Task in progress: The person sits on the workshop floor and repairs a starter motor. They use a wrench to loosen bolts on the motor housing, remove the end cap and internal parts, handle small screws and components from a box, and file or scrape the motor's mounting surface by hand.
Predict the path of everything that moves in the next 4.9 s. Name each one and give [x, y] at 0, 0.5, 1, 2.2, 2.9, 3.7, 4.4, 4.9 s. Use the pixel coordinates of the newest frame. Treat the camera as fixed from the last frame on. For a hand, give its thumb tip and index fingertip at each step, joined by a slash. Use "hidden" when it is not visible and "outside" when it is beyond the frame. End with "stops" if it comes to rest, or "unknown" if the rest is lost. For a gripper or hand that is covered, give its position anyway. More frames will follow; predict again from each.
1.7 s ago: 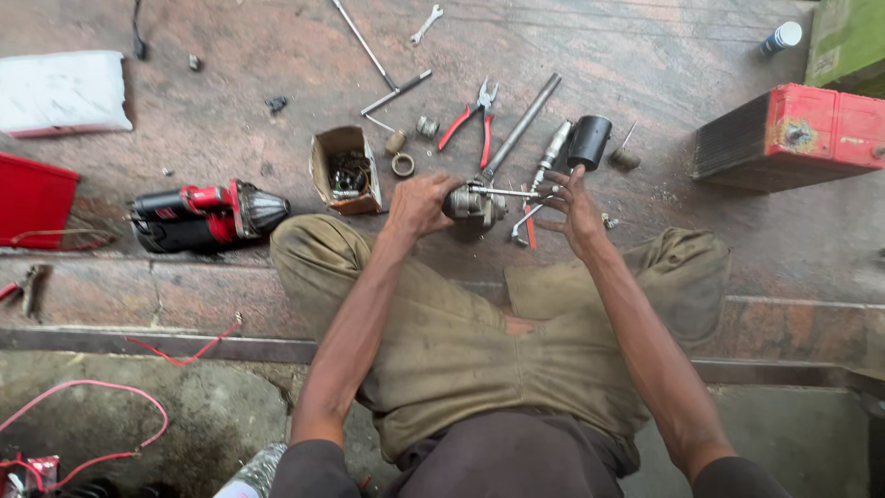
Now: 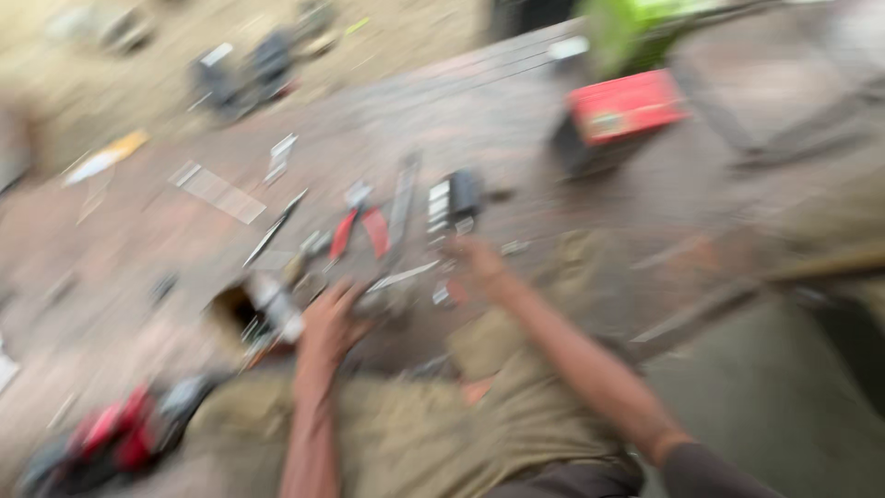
T-handle socket wrench: [412, 273] [415, 270] [414, 275] [424, 301] [408, 292] [401, 302] [412, 296] [410, 297]
right hand: [439, 274]/[429, 245] [450, 250]/[441, 236] [427, 278]/[418, 259] [435, 292]/[427, 281] [419, 281]/[426, 267] [414, 295]/[397, 278] [425, 280]/[429, 284] [418, 283]/[430, 285]

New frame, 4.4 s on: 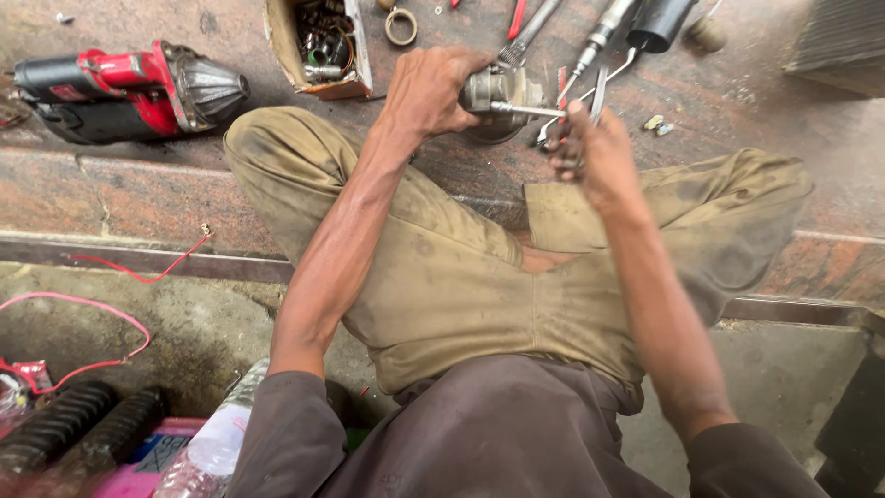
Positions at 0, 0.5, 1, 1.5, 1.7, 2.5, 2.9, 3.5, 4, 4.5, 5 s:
T-handle socket wrench: [542, 111] [542, 111] [546, 108] [551, 107] [549, 105] [550, 96] [553, 91] [537, 102] [535, 83] [537, 96] [540, 99]
left hand: [480, 118]/[487, 57] [480, 122]/[487, 63] [482, 120]/[487, 64] [484, 121]/[490, 61] [482, 118]/[492, 56] [484, 127]/[492, 53] [497, 83]/[508, 12] [491, 77]/[512, 13] [492, 72]/outside [489, 74]/[514, 12] [490, 78]/[519, 8]
right hand: [574, 100]/[571, 109] [566, 100]/[575, 111] [588, 108]/[588, 91] [583, 138]/[634, 46] [563, 119]/[614, 52] [609, 103]/[625, 33] [566, 103]/[614, 51] [622, 107]/[599, 57] [565, 96]/[601, 52] [579, 106]/[598, 41] [566, 87]/[594, 58]

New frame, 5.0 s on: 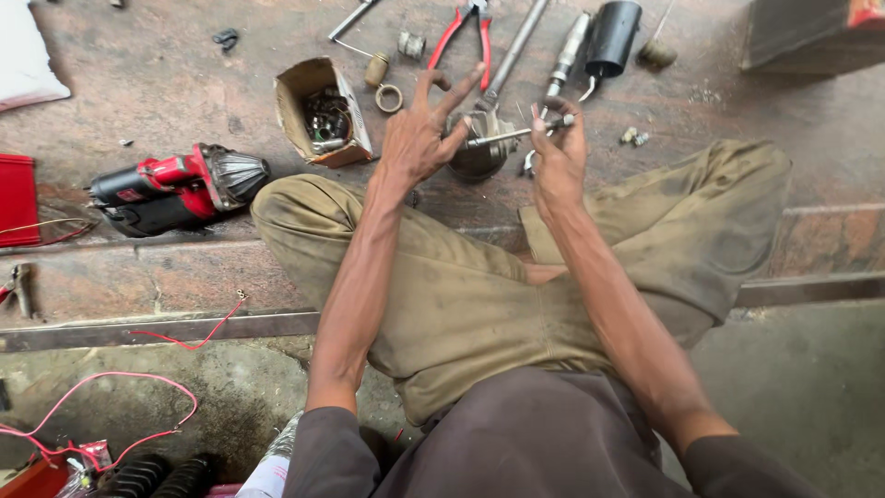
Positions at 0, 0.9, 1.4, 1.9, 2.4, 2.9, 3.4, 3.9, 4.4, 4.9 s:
right hand: [534, 120]/[553, 93] [569, 110]/[538, 103] [568, 111]/[538, 108] [542, 126]/[563, 89] [577, 123]/[561, 97] [550, 117]/[547, 87] [536, 126]/[539, 77] [552, 125]/[545, 90] [544, 143]/[542, 108] [568, 132]/[574, 96]

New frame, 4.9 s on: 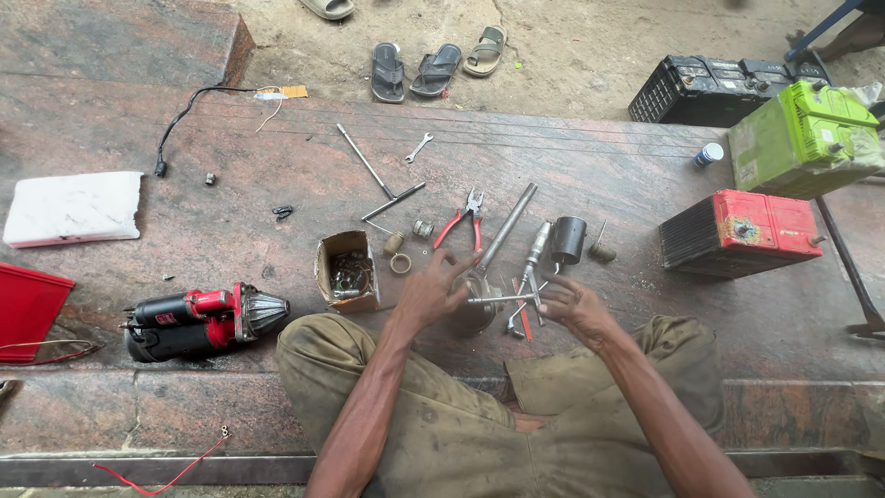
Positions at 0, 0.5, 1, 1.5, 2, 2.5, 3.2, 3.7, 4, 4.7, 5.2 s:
left hand: [466, 289]/[478, 252] [466, 289]/[481, 252] [466, 288]/[480, 253] [466, 288]/[479, 249] [467, 288]/[479, 250] [466, 293]/[476, 257] [476, 304]/[471, 250] [438, 319]/[444, 276] [446, 321]/[446, 276] [463, 295]/[454, 271] [463, 296]/[456, 268]
right hand: [542, 306]/[545, 280] [547, 295]/[533, 286] [537, 297]/[529, 283] [531, 292]/[520, 284] [535, 299]/[519, 276] [548, 286]/[540, 265] [548, 298]/[538, 283] [544, 303]/[530, 289] [570, 295]/[539, 284] [556, 290]/[545, 289] [561, 289]/[554, 282]

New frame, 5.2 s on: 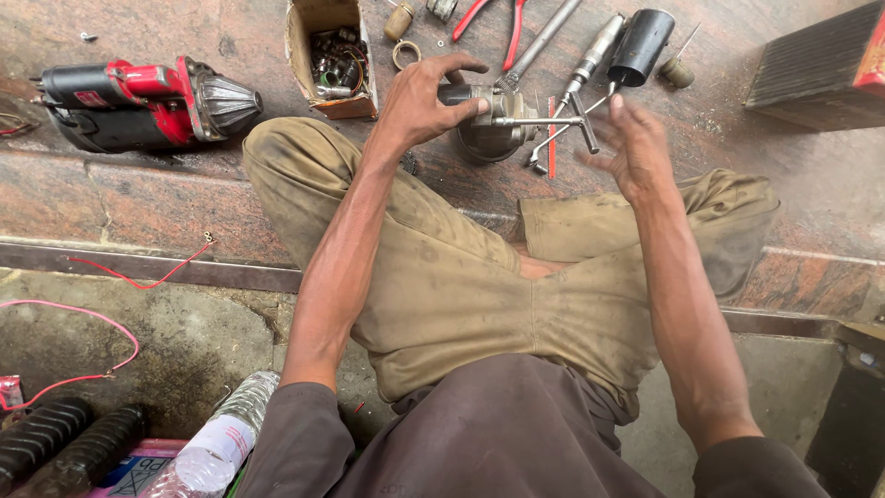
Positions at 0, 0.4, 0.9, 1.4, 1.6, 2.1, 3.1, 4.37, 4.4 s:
T-handle socket wrench: [545, 120] [548, 124] [544, 120] [541, 133] [542, 132] [556, 142] [589, 167] stops
left hand: [484, 110]/[481, 67] [484, 110]/[481, 68] [483, 109]/[481, 67] [484, 110]/[481, 67] [485, 110]/[481, 67] [482, 109]/[477, 67] [470, 136]/[470, 67] [475, 107]/[466, 24] [475, 107]/[465, 24]
right hand: [610, 116]/[604, 105] [612, 122]/[618, 112] [614, 116]/[620, 82] [629, 121]/[630, 118] [605, 130]/[595, 128] [589, 129]/[591, 113] [567, 105]/[571, 90] [494, 95]/[490, 83] [492, 97]/[489, 84]

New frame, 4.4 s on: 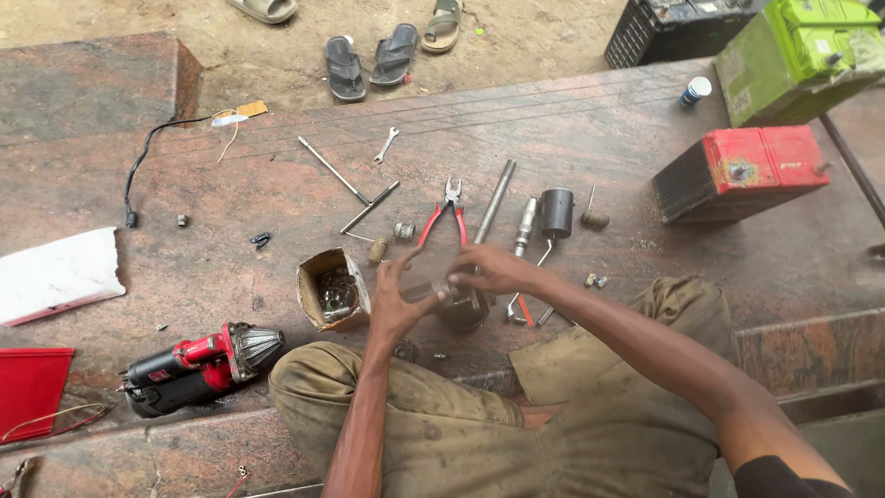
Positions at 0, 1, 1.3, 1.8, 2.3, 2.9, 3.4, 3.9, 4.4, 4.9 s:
black cylindrical solenoid: [416, 293] [416, 299] [416, 300] [417, 307] [401, 309] [407, 293] [405, 292] [397, 291] stops
left hand: [442, 298]/[418, 248] [443, 303]/[414, 255] [444, 306]/[418, 260] [443, 330]/[430, 279] [418, 328]/[412, 292] [424, 301]/[407, 275] [407, 304]/[397, 262] [452, 333]/[438, 262] [475, 327]/[463, 281] [471, 334]/[465, 284]
right hand: [456, 285]/[452, 276] [452, 290]/[453, 279] [456, 288]/[457, 282] [469, 300]/[448, 289] [463, 291]/[452, 286] [485, 294]/[466, 279] [494, 318]/[486, 276] [482, 310]/[479, 271] [485, 321]/[502, 291] [496, 323]/[486, 281]

